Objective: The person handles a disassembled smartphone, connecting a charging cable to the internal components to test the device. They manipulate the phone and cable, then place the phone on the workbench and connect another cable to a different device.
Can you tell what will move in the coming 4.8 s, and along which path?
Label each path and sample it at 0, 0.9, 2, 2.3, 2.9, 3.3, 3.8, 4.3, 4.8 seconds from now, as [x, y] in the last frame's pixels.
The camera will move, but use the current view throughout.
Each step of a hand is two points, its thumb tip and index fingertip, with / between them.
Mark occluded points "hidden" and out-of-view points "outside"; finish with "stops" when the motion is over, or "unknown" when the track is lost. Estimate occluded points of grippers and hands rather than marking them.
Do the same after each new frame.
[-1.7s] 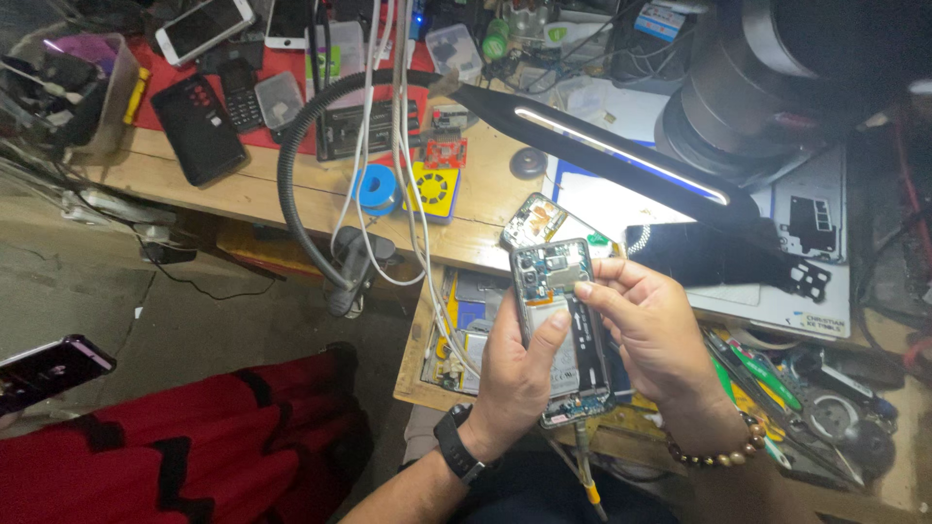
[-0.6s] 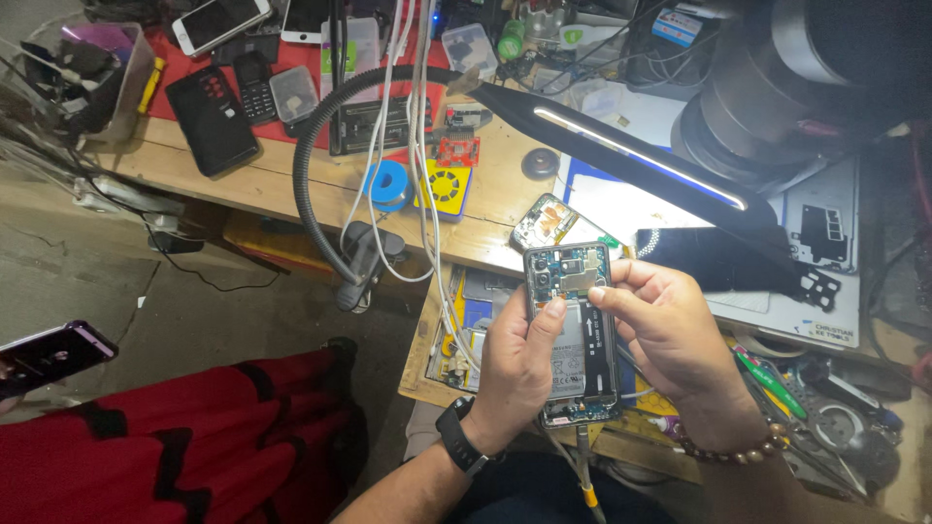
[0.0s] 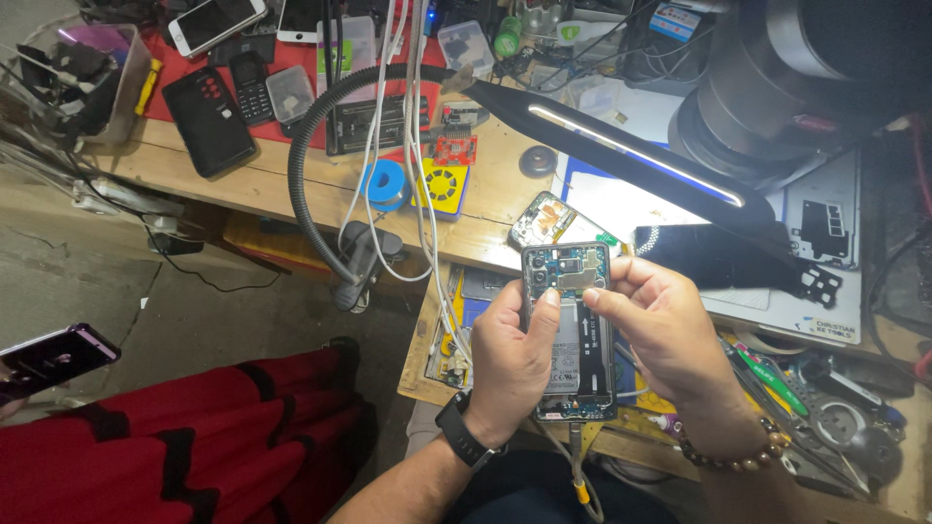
opened smartphone with black screen: [571, 332] [583, 337] [576, 334] [549, 312] [537, 319] [547, 292] [551, 283] [540, 269] [544, 269]
grey cable with yellow tape: [580, 480] [580, 480] [580, 480] [580, 480] [542, 412] [558, 422] [562, 427] [570, 427] [565, 442]
left hand: [554, 292]/[568, 290] [569, 300]/[576, 290] [570, 298]/[570, 286] [536, 276]/[537, 260] [524, 249]/[518, 215] [548, 236]/[500, 202] [555, 230]/[502, 198] [533, 210]/[492, 188] [531, 207]/[492, 187]
right hand: [589, 293]/[578, 276] [581, 296]/[574, 269] [592, 306]/[579, 283] [542, 389]/[594, 284] [568, 408]/[567, 333] [586, 386]/[594, 372] [591, 383]/[608, 377] [598, 383]/[612, 366] [603, 375]/[600, 364]

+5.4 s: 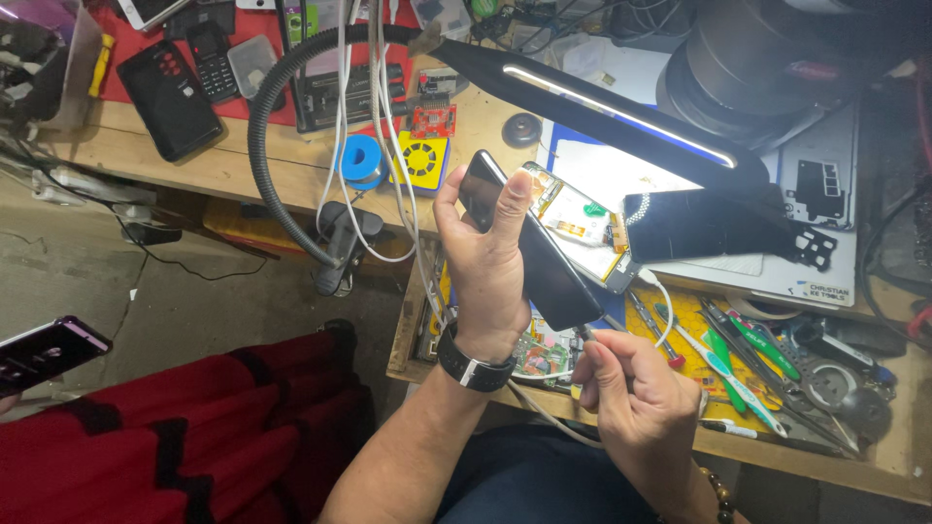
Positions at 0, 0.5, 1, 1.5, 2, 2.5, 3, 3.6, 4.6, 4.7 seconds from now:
opened smartphone with black screen: [532, 245] [540, 251] [562, 262] stops
grey cable with yellow tape: [556, 419] [557, 422] [565, 432] [572, 437] [575, 449] [577, 451] stops
left hand: [517, 185]/[475, 165] [536, 195]/[486, 167] [556, 221]/[510, 175] [522, 235]/[534, 216] [519, 234]/[535, 220] [523, 237]/[537, 225] [521, 235]/[539, 225] [519, 232]/[538, 226] stops
right hand: [593, 345]/[588, 338] [586, 348]/[591, 338] [590, 343]/[596, 313] [602, 334]/[596, 312] [606, 337]/[598, 316] [605, 337]/[595, 318] [605, 335]/[595, 316] [601, 333]/[592, 314] stops

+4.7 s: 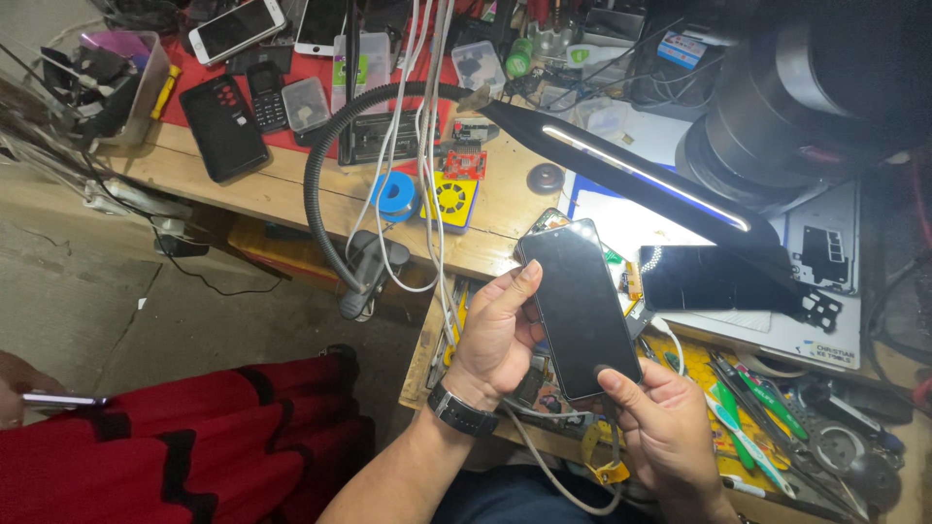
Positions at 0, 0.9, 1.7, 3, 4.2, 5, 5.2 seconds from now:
opened smartphone with black screen: [580, 309] [579, 309] [592, 303] [544, 294] [543, 295] [542, 275] [529, 263]
grey cable with yellow tape: [577, 502] [577, 500] [576, 501] [572, 472] [560, 420] [547, 453] [452, 474]
left hand: [530, 268]/[552, 267] [531, 267]/[551, 267] [572, 334]/[577, 267] [497, 283]/[570, 267] [576, 364]/[572, 324] [577, 342]/[566, 298] [556, 334]/[550, 292]
right hand: [609, 376]/[594, 356] [611, 376]/[590, 361] [617, 369]/[598, 350] [579, 406]/[589, 401] [578, 398]/[589, 393] [578, 483]/[576, 470] outside

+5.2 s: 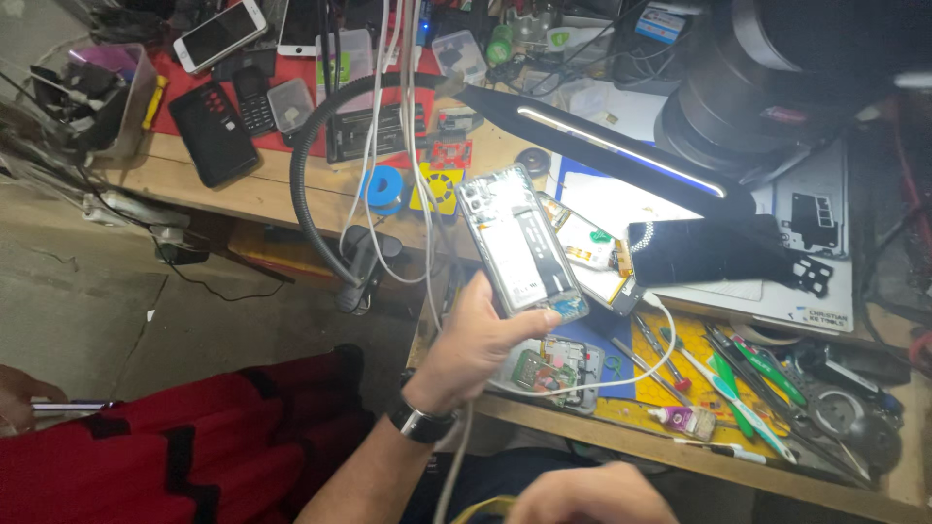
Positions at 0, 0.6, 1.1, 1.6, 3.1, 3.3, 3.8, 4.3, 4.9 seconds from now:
opened smartphone with black screen: [520, 247] [547, 253] [529, 199] [526, 135] [507, 134] stops
grey cable with yellow tape: [457, 458] [491, 481] [491, 481] [491, 481] [287, 323] [334, 319] [385, 144] stops
white charging cable: [575, 389] [575, 389] [575, 389] [575, 389] [575, 389] [575, 389] [575, 389] [575, 389] [575, 364]
left hand: [552, 316]/[544, 276] [588, 319]/[570, 282] [582, 308]/[511, 203] [488, 382]/[453, 354] [169, 337]/[200, 374] [265, 329]/[283, 352] [400, 335]/[393, 338] [438, 335]/[434, 323] [546, 299]/[545, 239]
right hand: [558, 515]/[558, 517] [561, 325]/[580, 278] [555, 226]/[545, 231] [534, 136]/[545, 126] [608, 389]/[610, 370] [728, 448]/[748, 433] [787, 470]/[814, 459] [726, 389]/[736, 370] [658, 324]/[668, 304]

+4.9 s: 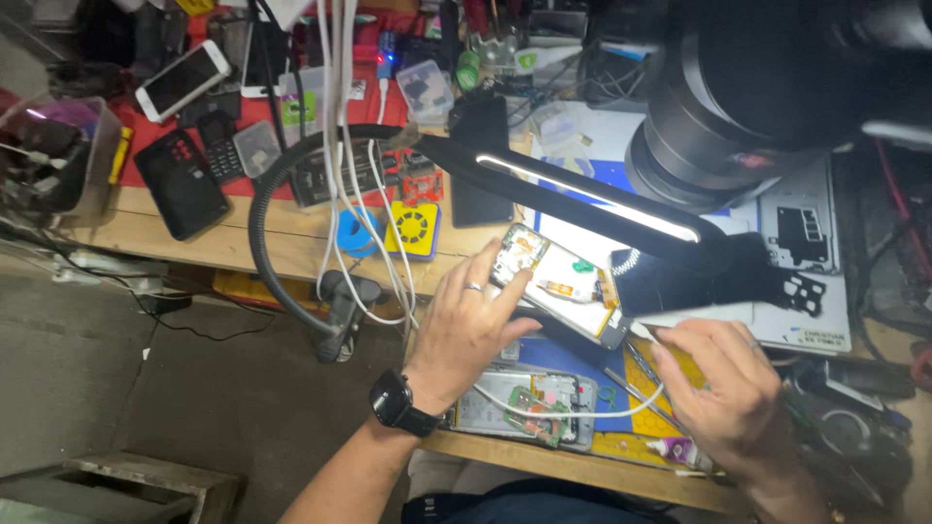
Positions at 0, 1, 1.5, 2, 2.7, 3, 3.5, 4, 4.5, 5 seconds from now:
white charging cable: [561, 415] [575, 416] [573, 417] [576, 418] [574, 417] [577, 415] stops
left hand: [534, 329]/[528, 268] [604, 324]/[520, 260] stops
right hand: [651, 349]/[659, 329] [635, 339]/[641, 325] stops

